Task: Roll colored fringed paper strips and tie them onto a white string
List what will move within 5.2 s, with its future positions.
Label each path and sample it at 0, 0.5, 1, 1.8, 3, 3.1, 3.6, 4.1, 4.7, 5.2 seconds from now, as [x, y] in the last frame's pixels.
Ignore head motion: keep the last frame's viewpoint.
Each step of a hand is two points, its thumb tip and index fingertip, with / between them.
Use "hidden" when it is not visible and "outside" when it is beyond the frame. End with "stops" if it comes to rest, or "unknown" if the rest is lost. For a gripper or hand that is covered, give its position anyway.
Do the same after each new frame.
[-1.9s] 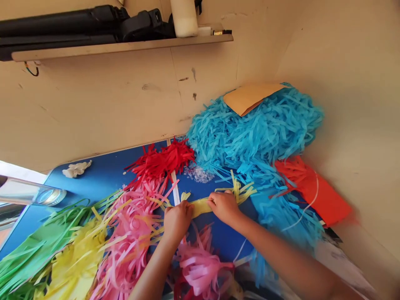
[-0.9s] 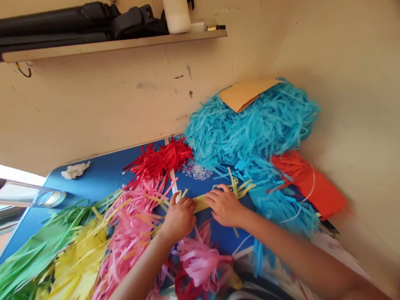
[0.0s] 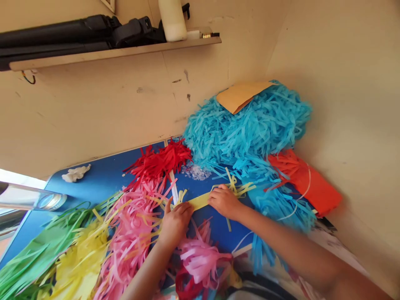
left hand: [188, 211]/[195, 209] [188, 203]/[187, 209] [187, 204]/[192, 206] [187, 205]/[191, 209] [188, 205]/[194, 204] [190, 204]/[194, 205] [190, 203]/[193, 206] [187, 205]/[187, 208] [186, 206]/[197, 203] [192, 200]/[194, 205]
right hand: [208, 202]/[209, 204] [207, 193]/[212, 196] [208, 195]/[207, 195] [206, 196]/[208, 199] [203, 198]/[205, 200] [200, 197]/[204, 200] [199, 197]/[201, 199] [205, 194]/[208, 195] [204, 194]/[202, 195] [196, 197]/[199, 200]

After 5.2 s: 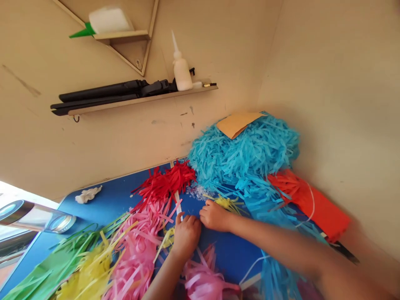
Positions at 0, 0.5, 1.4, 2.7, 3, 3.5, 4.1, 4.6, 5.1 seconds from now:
yellow fringed paper strip: [200, 219] [200, 226] [155, 249] [203, 240] [204, 242] [205, 240] [208, 242] stops
left hand: [198, 222]/[200, 228] [194, 226]/[197, 226] [137, 241]/[143, 239] [204, 239]/[209, 240] [200, 237]/[205, 238] [201, 237]/[204, 238] [204, 238]/[207, 240] [205, 241]/[207, 242] [208, 241]/[208, 241]
right hand: [202, 219]/[205, 223] [198, 226]/[202, 228] [212, 200]/[209, 198] [205, 228]/[201, 231] [209, 227]/[207, 226] [208, 234]/[210, 227] [212, 234]/[209, 234] [214, 236]/[211, 235] [212, 234]/[213, 239]

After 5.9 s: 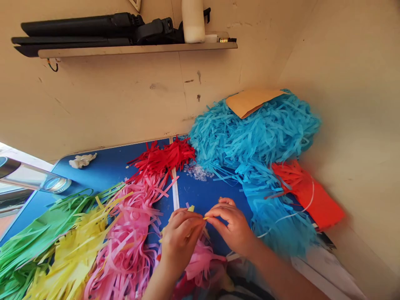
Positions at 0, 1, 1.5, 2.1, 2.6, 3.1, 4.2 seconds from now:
yellow fringed paper strip: [205, 220] hidden hidden [203, 237] [193, 247] [191, 242] [195, 243]
white string: [294, 214] [275, 216] [270, 215] [227, 197] [205, 220] [243, 216] [243, 215]
right hand: [206, 216]/[206, 219] [319, 175]/[318, 182] [315, 174]/[315, 175] [230, 199]/[227, 207] [200, 204]/[198, 214] [202, 220]/[199, 228] [206, 218]/[208, 231]

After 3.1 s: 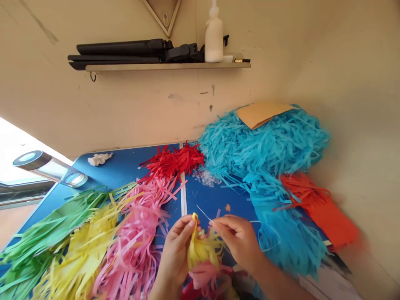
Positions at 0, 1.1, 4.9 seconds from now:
yellow fringed paper strip: [199, 246] [203, 247] [199, 235]
left hand: [197, 221]/[193, 219] [200, 223]/[190, 226] [28, 222]/[30, 221]
right hand: [213, 222]/[209, 230] [216, 221]/[217, 234] unknown

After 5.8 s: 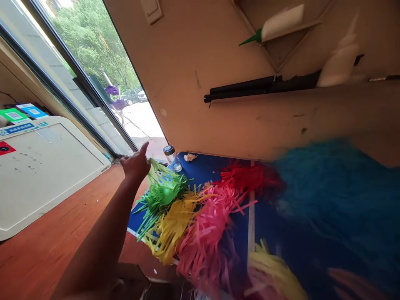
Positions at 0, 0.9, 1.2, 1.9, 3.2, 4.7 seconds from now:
green fringed paper strip: [157, 171] [232, 178] [229, 187] [261, 204] [283, 230] [276, 229]
left hand: [147, 159]/[149, 152] [223, 173]/[223, 173] [215, 189]/[225, 181] [246, 213]/[258, 205] [264, 232]/[276, 232] [264, 221]/[258, 226]

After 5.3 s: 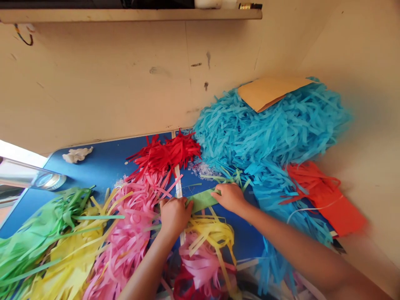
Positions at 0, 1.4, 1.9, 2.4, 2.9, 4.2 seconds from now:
left hand: [190, 201]/[185, 208] [189, 201]/[189, 204] [188, 198]/[185, 200] [194, 200]/[194, 201] [189, 202]/[192, 204] [199, 196]/[200, 197]
right hand: [213, 192]/[218, 195] [212, 191]/[214, 194] [210, 187]/[214, 187] [208, 192]/[210, 194] [210, 192]/[212, 195] [206, 190]/[209, 192]

